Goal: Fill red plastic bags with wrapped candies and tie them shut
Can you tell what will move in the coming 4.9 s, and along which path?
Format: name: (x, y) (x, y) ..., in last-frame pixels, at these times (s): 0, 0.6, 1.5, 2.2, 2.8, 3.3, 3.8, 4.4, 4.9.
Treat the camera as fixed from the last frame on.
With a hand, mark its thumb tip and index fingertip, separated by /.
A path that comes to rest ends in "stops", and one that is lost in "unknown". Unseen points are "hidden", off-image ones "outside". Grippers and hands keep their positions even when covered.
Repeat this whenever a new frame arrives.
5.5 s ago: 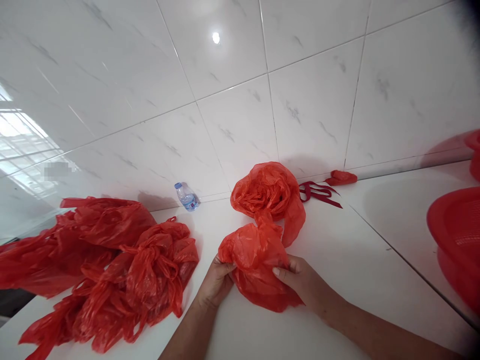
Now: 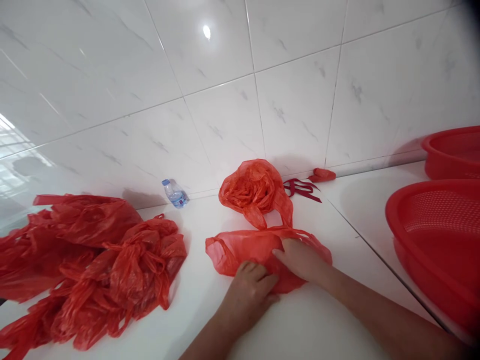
red plastic bag: (264, 256) (271, 254) (267, 262) (263, 268) (264, 263) (268, 267) (269, 272) (268, 271) (262, 282)
left hand: (278, 293)/(277, 284) (276, 297)/(262, 292) (275, 301)/(262, 301) (240, 269)/(242, 257) (226, 251)/(208, 235) (220, 261)/(210, 236) (268, 292)/(270, 273) (260, 288)/(266, 270) (225, 259)/(211, 241)
right hand: (279, 250)/(283, 256) (285, 255)/(279, 263) (270, 263)/(266, 241) (292, 268)/(283, 262) (306, 259)/(303, 236) (317, 246)/(315, 246) (310, 249)/(311, 257) (311, 251)/(305, 251) (310, 246)/(307, 255)

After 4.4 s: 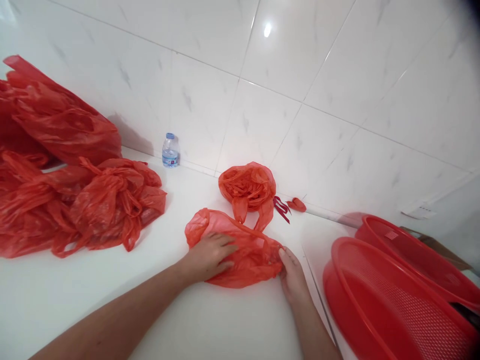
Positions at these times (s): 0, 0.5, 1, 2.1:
left hand: (230, 262)/(239, 251) (212, 229)/(212, 209) (201, 221)/(190, 201) (213, 230)/(210, 210)

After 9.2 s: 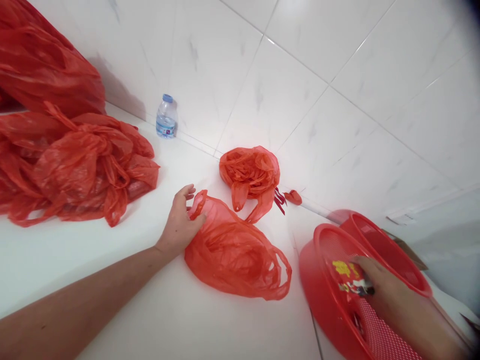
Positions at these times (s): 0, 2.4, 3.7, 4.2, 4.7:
dark red candy with white label: hidden (335, 270) (235, 250) stops
small dark red wrapped candy: (358, 323) (358, 323) hidden hidden (349, 251)

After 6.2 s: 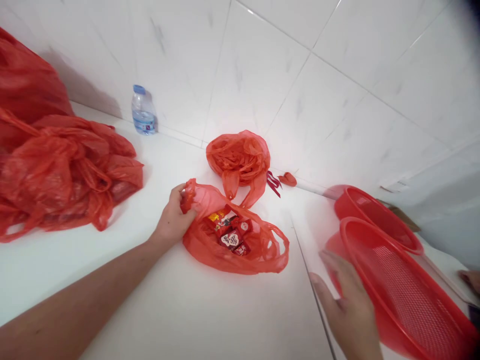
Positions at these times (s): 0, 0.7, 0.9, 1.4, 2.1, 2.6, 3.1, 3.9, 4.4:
red plastic bag: (233, 237) (262, 219) (273, 228) (253, 237) (251, 214) (246, 217) (245, 229) (250, 232) (249, 240)
left hand: (196, 207)/(188, 185) (202, 148)/(200, 148) (217, 123)/(214, 122) (198, 186)/(187, 128) (226, 192)/(222, 182) (221, 202)/(222, 198) (232, 206)/(229, 199) (226, 210)/(228, 209) (227, 201)/(234, 205)
right hand: (318, 273)/(323, 254) (345, 201)/(332, 200) (357, 192)/(343, 195) (321, 242)/(317, 209) (275, 202)/(268, 201) (270, 208)/(257, 198) (257, 211)/(249, 204) (260, 209)/(260, 214) (261, 206)/(248, 216)

